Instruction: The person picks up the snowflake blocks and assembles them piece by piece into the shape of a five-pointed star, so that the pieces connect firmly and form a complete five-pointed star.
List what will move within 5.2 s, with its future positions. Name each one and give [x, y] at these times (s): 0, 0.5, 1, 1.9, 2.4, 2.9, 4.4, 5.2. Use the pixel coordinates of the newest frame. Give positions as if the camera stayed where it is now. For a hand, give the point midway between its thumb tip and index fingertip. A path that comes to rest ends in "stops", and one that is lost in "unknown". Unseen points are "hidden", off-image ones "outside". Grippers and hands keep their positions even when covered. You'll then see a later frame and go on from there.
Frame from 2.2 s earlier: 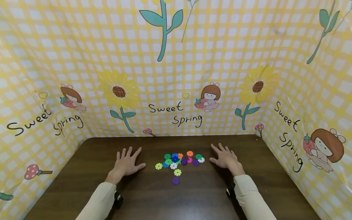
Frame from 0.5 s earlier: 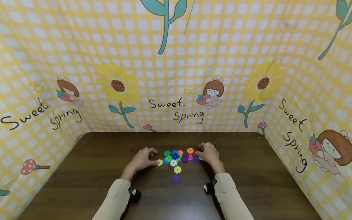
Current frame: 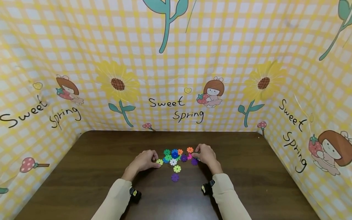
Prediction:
yellow snowflake block: [160, 162] [161, 161] [164, 159] [171, 157] [171, 154] [173, 151] [169, 152] [170, 152]
dark green snowflake block: [197, 155] [196, 158] [189, 154] [178, 155] [177, 154] [177, 150] [173, 148] [173, 148]
purple snowflake block: [184, 158] [184, 158] [184, 158] [184, 158] [184, 158] [184, 158] [181, 166] [180, 162]
left hand: [154, 162] [154, 161] [158, 161] [164, 156] [165, 153] [166, 150] [163, 151] [163, 152]
right hand: [188, 153] [187, 153] [182, 150] [174, 151] [173, 152] [173, 148] [178, 160] [174, 161]

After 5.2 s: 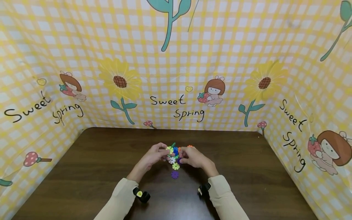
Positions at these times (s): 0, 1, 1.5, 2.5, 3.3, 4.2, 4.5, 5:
yellow snowflake block: [170, 150] [171, 150] [171, 149] [174, 152] [179, 155] [212, 153] stops
dark green snowflake block: [173, 145] [174, 146] [173, 144] [175, 146] [182, 150] [216, 149] stops
purple snowflake block: [180, 160] [177, 151] [177, 149] [178, 150] [185, 152] [217, 152] stops
left hand: [163, 149] [165, 149] [165, 148] [167, 152] [168, 155] [163, 155] [162, 157] [165, 159]
right hand: [174, 158] [172, 147] [171, 146] [173, 147] [179, 152] [212, 150] [208, 147] [191, 152]

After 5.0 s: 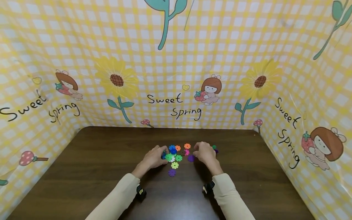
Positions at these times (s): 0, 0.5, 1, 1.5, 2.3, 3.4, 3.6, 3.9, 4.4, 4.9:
purple snowflake block: [191, 158] [190, 159] [188, 161] [182, 153] [179, 150] [177, 149] [175, 149] hidden hidden hidden
right hand: [188, 151] [184, 159] [182, 159] [175, 151] [173, 150] [171, 149] [169, 149] [168, 159] [169, 166] [172, 163]

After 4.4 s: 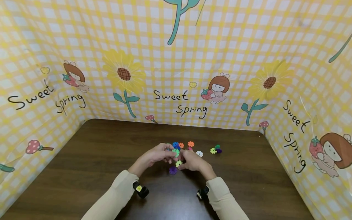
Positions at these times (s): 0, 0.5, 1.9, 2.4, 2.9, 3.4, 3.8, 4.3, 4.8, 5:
light green snowflake block: [175, 153] [176, 153] [180, 153] [179, 152] [181, 154] [186, 154] [203, 156] [214, 159] stops
yellow snowflake block: [179, 163] [182, 161] [182, 149] [181, 148] [183, 150] [190, 151] [208, 154] [218, 157] hidden hidden
left hand: [170, 153] [170, 153] [171, 153] [171, 151] [173, 152] [174, 155] [169, 164] [168, 169] stops
right hand: [172, 163] [175, 160] [177, 148] [176, 146] [177, 148] [185, 151] [201, 153] [211, 152] [197, 149] [191, 152]

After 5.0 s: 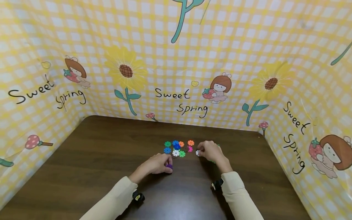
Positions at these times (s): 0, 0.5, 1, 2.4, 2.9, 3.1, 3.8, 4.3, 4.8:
purple snowflake block: [170, 167] [170, 169] [172, 167] [177, 159] [176, 156] [175, 157] [170, 157] stops
white snowflake block: [198, 153] [198, 154] [190, 155] [181, 156] [178, 152] [176, 152] stops
left hand: [166, 168] [166, 165] [168, 163] [171, 154] [170, 153] [169, 154] [164, 156] [165, 155] [166, 153]
right hand: [192, 150] [189, 154] [184, 154] [176, 154] [173, 151] stops

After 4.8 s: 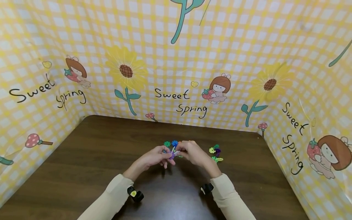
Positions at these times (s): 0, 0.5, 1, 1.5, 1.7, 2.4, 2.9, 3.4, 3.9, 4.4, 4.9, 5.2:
purple snowflake block: [172, 156] [173, 156] [176, 155] [178, 156] [179, 156] [194, 162] [205, 166] [206, 164] [206, 164] hidden hidden hidden
white snowflake block: [173, 150] [174, 149] [177, 149] [179, 150] [181, 150] [197, 156] [207, 160] [209, 160] hidden hidden hidden hidden
white snowflake block: [177, 153] [177, 153] [180, 153] [182, 153] [183, 153] [197, 160] [208, 163] hidden hidden hidden hidden hidden
light blue snowflake block: [164, 152] [164, 152] [164, 152] [164, 152] [164, 152] [168, 151] [168, 151] [168, 151] [168, 154] [169, 158] [170, 156] [173, 158]
right hand: [171, 153] [171, 152] [173, 152] [176, 153] [177, 152] [192, 159] [201, 162] [198, 153] [182, 148] [177, 148] [180, 153] [181, 155]

